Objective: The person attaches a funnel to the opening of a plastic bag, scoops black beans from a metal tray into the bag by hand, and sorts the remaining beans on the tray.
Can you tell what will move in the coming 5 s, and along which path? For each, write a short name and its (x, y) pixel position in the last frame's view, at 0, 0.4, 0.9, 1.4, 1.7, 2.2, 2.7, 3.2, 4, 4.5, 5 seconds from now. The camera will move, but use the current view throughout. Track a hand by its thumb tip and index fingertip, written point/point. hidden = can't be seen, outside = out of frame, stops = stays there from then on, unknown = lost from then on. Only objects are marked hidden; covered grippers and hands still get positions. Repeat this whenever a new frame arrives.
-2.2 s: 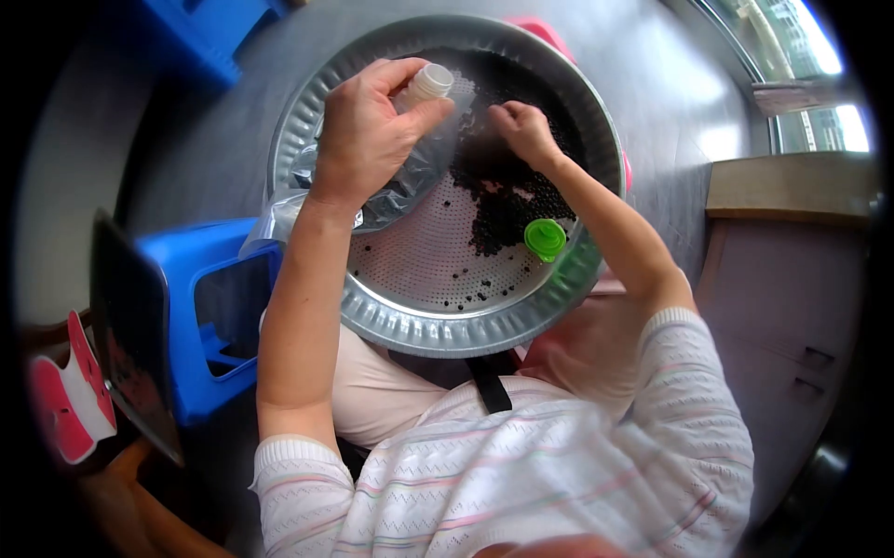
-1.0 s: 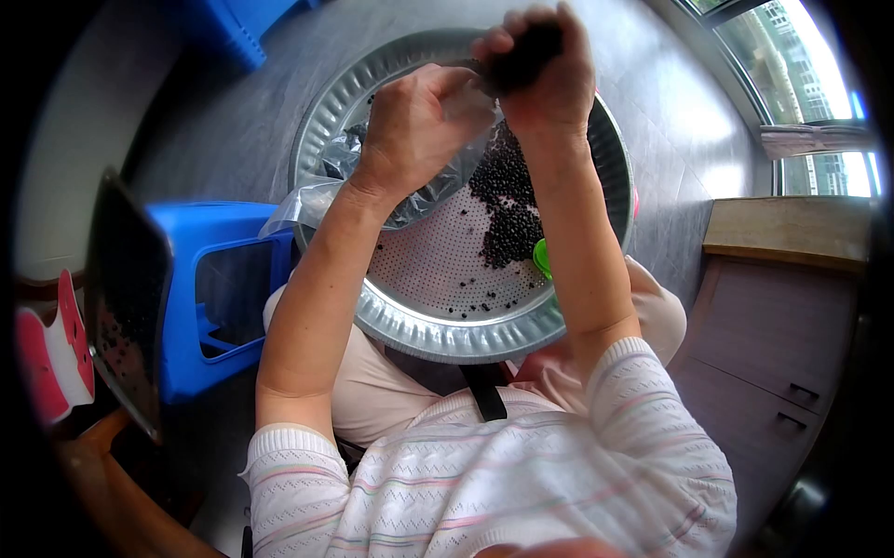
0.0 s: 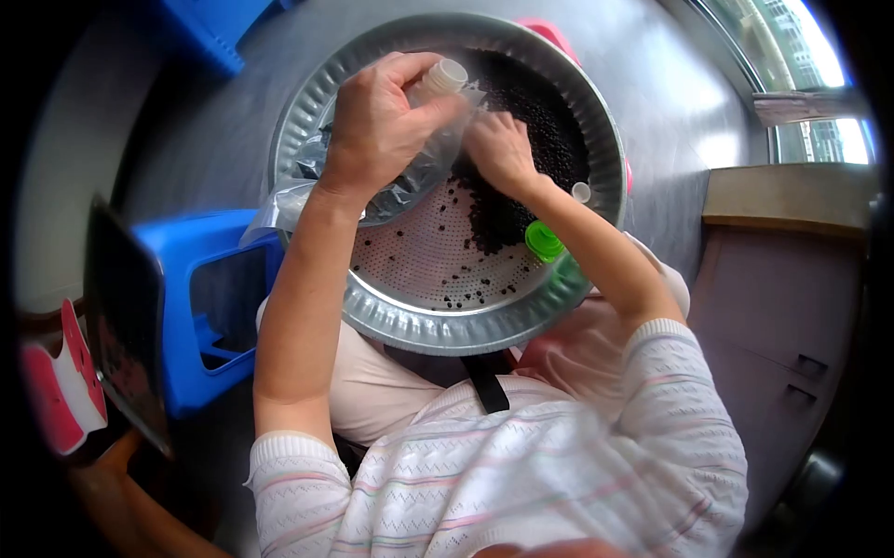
black beans: (538, 139) (554, 142) (502, 159) (501, 24) (478, 39) (477, 37) (483, 22) (544, 140) (546, 143) (528, 51) (473, 44)
right hand: (468, 142)/(470, 133) (477, 168)/(476, 154) (493, 119)/(503, 131) outside/(506, 2) outside/(491, 1) outside outside (472, 129)/(478, 122) (494, 150)/(508, 149) (538, 7)/(528, 32) outside/(493, 4)

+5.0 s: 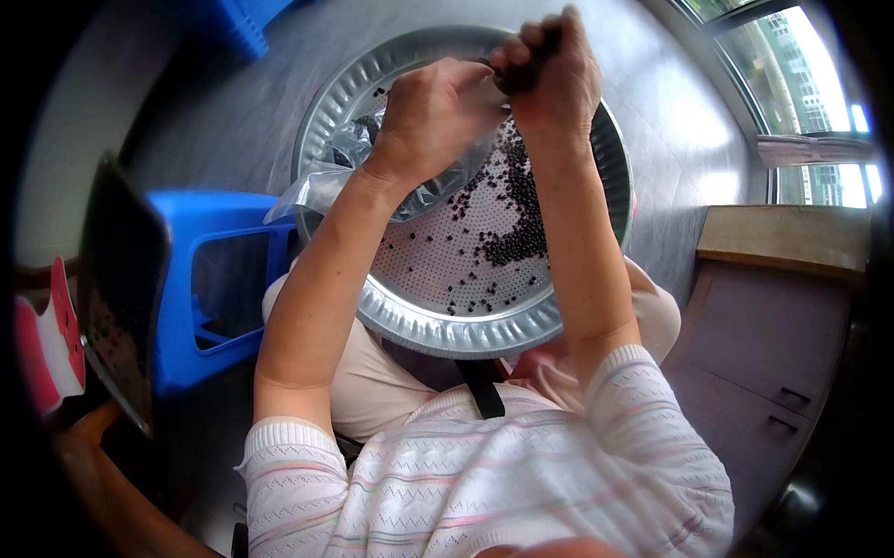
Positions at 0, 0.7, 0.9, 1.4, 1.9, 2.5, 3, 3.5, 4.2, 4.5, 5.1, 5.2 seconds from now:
clear plastic spouted bag with yellow handle: (436, 183) (438, 182) (439, 183) (448, 169) (453, 172) (453, 173) (446, 169) (439, 178) (437, 177) (437, 176) (446, 174) (449, 172)
black beans: (528, 64) (528, 63) (539, 55) (565, 161) (572, 168) (574, 165) (566, 147) (539, 55) (536, 61) (545, 51) (576, 152) (576, 152)
right hand: (573, 9)/(548, 30) (556, 8)/(535, 25) (559, 9)/(541, 31) (503, 173)/(504, 173) (501, 174)/(500, 165) (510, 155)/(518, 148) (532, 110)/(526, 131) (567, 1)/(550, 22) (575, 12)/(548, 29) (567, 12)/(532, 29) (487, 114)/(483, 97) (484, 124)/(476, 105)

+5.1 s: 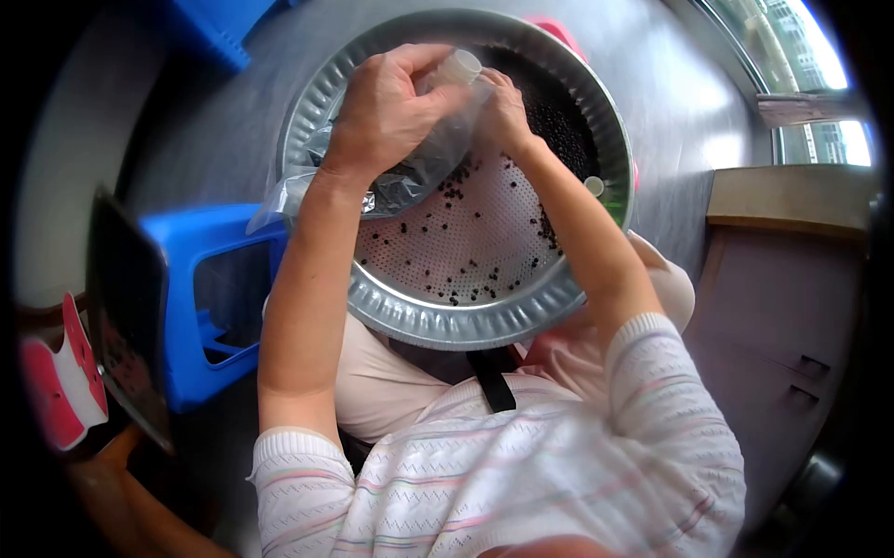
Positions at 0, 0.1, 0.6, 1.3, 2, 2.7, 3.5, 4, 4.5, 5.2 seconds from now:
clear plastic spouted bag with yellow handle: (422, 163) (422, 161) (421, 157) (422, 161) (418, 171) (420, 171) (422, 166) (402, 150) (388, 133) (387, 159)
black beans: (556, 123) (556, 123) (563, 136) (550, 114) (507, 27) (504, 34) (534, 115) stops
left hand: (468, 92)/(460, 57) (471, 89)/(462, 57) (474, 92)/(467, 61) (469, 88)/(459, 59) (462, 89)/(457, 54) (464, 89)/(458, 57) (466, 92)/(454, 52) (416, 94)/(413, 87) (364, 61)/(369, 72) (333, 2)/(309, 19)
right hand: (469, 96)/(462, 79) (468, 106)/(457, 88) (503, 179)/(514, 146) (502, 114)/(513, 121) outside outside (541, 15)/(525, 20) (520, 144)/(512, 132) (555, 145)/(546, 137) (459, 296)/(445, 292)

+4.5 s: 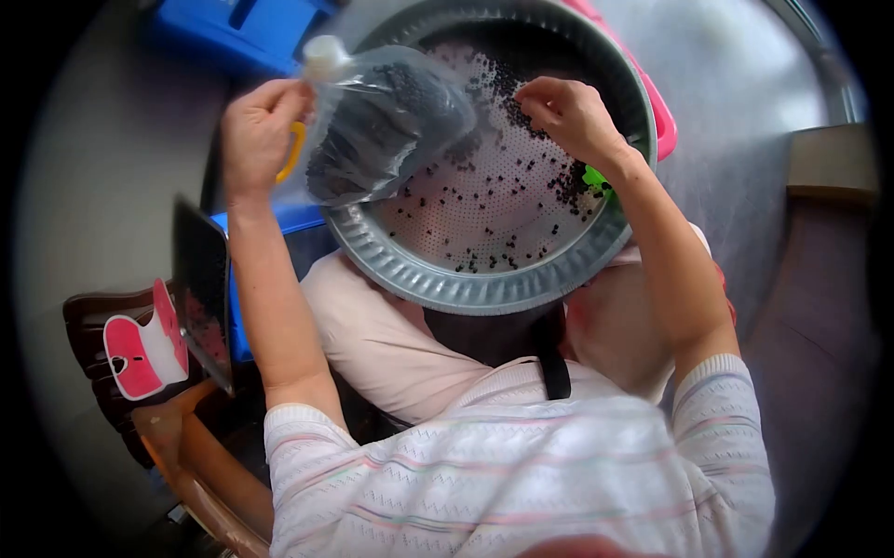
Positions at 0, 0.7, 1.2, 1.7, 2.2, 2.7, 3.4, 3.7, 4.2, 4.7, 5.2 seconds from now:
clear plastic spouted bag with yellow handle: (380, 123) (345, 152) (279, 208) (263, 243) (293, 241) (285, 224) (377, 88) (394, 70) (391, 91) stops
left hand: (303, 86)/(314, 90) (194, 114)/(208, 109) (119, 232)/(129, 211) (137, 283)/(146, 266) (166, 280)/(157, 250) (184, 223)/(193, 222) (328, 34)/(327, 43) (358, 18)/(355, 14) (401, 204)/(388, 189) (382, 210)/(380, 199) (436, 264)/(428, 257)
right hand: (526, 102)/(521, 97) (466, 263)/(454, 259) (440, 173)/(437, 140) (386, 169)/(378, 141) (375, 126)/(365, 109) (385, 111)/(382, 86) (507, 129)/(500, 122) (548, 107)/(541, 101) (598, 110)/(586, 105) (603, 106)/(594, 100) (595, 114)/(590, 112)

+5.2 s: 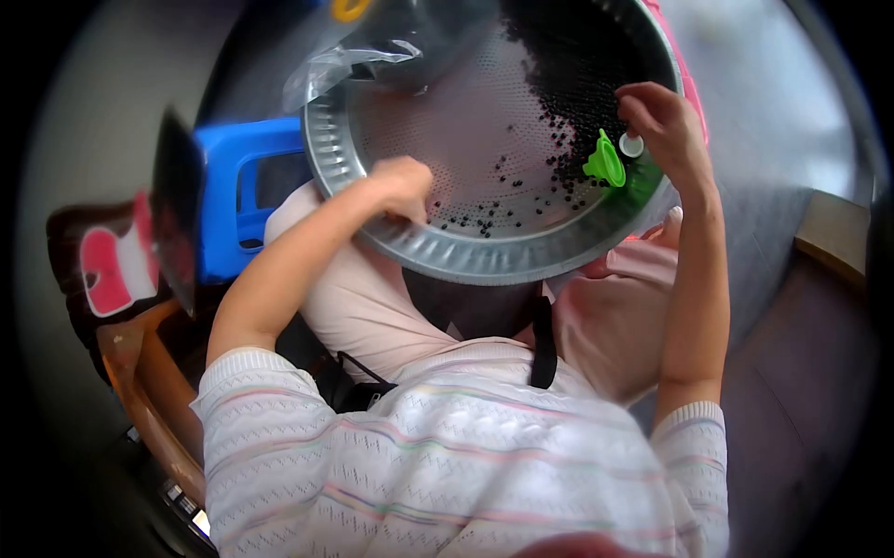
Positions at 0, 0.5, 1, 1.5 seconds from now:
green plastic funnel: (605, 160) (601, 143) (655, 78) (656, 66)
black beans: (576, 67) (576, 67) (564, 28) (567, 36)
left hand: (411, 217)/(405, 207) (523, 187)/(543, 157) (592, 119)/(598, 111) (582, 193)/(594, 185)
right hand: (622, 99)/(617, 96) (611, 151)/(620, 151) (658, 74)/(657, 87) (658, 57)/(655, 74)

